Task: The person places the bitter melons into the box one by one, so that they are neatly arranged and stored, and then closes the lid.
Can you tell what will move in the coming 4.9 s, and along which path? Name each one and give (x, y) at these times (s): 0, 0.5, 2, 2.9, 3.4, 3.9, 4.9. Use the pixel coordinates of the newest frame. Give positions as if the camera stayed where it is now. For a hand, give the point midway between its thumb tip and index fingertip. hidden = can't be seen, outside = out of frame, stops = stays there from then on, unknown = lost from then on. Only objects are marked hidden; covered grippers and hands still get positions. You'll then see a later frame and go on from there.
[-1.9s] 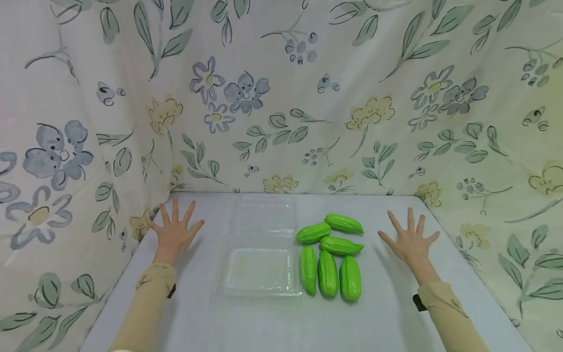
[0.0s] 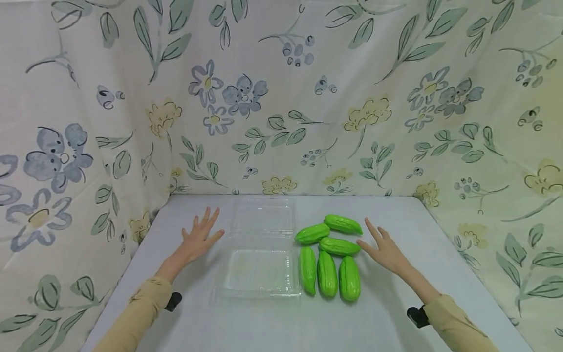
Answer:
green bitter melon: (349, 279) (349, 279) (349, 279) (349, 279) (352, 277) (354, 273) (348, 262)
left hand: (218, 220) (228, 223) (234, 235) stops
right hand: (364, 231) (352, 241) (343, 264) (344, 265) (348, 263) (349, 260) (345, 246)

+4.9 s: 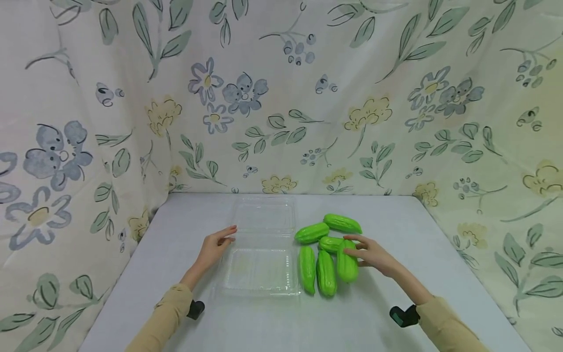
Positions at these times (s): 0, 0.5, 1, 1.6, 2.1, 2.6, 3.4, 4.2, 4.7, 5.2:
green bitter melon: (347, 261) (332, 254) (320, 250) (303, 249) (288, 250) (273, 253) (255, 262) (242, 266) (237, 266) (235, 266)
right hand: (345, 245) (333, 239) (321, 236) (304, 233) (288, 234) (273, 237) (254, 248) (241, 251) (236, 253) (233, 253)

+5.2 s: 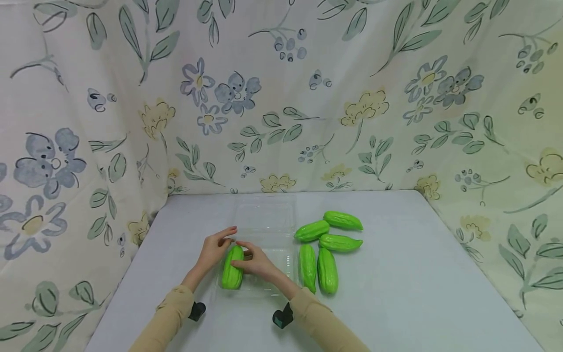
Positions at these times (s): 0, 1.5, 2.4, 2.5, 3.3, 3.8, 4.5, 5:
right hand: (232, 253) (232, 255) (234, 254) (234, 254) (241, 254) (245, 256) (262, 244) (275, 242)

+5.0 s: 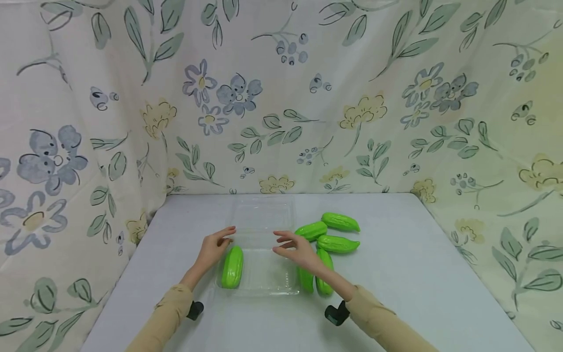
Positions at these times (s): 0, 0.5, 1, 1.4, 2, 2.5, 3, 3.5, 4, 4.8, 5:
right hand: (274, 242) (290, 241) (311, 240) (324, 244) (321, 256) (319, 261) stops

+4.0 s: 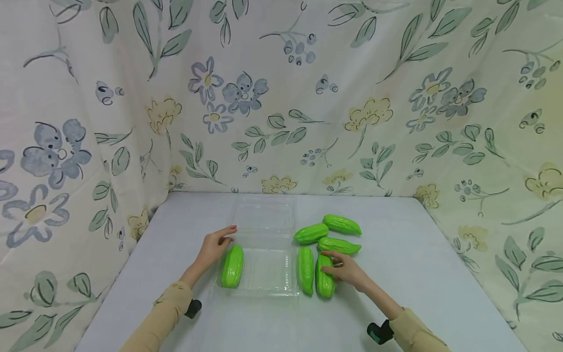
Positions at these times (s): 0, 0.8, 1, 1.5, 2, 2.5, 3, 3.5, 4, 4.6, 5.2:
green bitter melon: (325, 275) (324, 275) (324, 275) (325, 276) (328, 272) (329, 270) (329, 266) (331, 260) (328, 257) (331, 256) (322, 259)
right hand: (321, 263) (321, 264) (321, 264) (323, 264) (327, 260) (328, 258) (328, 254) (330, 247) (329, 244) (331, 244) (324, 246)

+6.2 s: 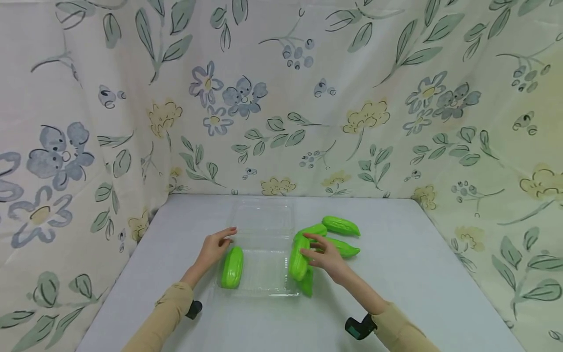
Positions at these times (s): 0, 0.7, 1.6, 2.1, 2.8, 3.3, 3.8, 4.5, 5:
green bitter melon: (299, 256) (283, 256) (267, 257) (262, 258) (259, 261) (258, 263) (254, 266) stops
right hand: (301, 244) (286, 244) (271, 244) (266, 245) (262, 249) (259, 250) (254, 253) (250, 255) (249, 255)

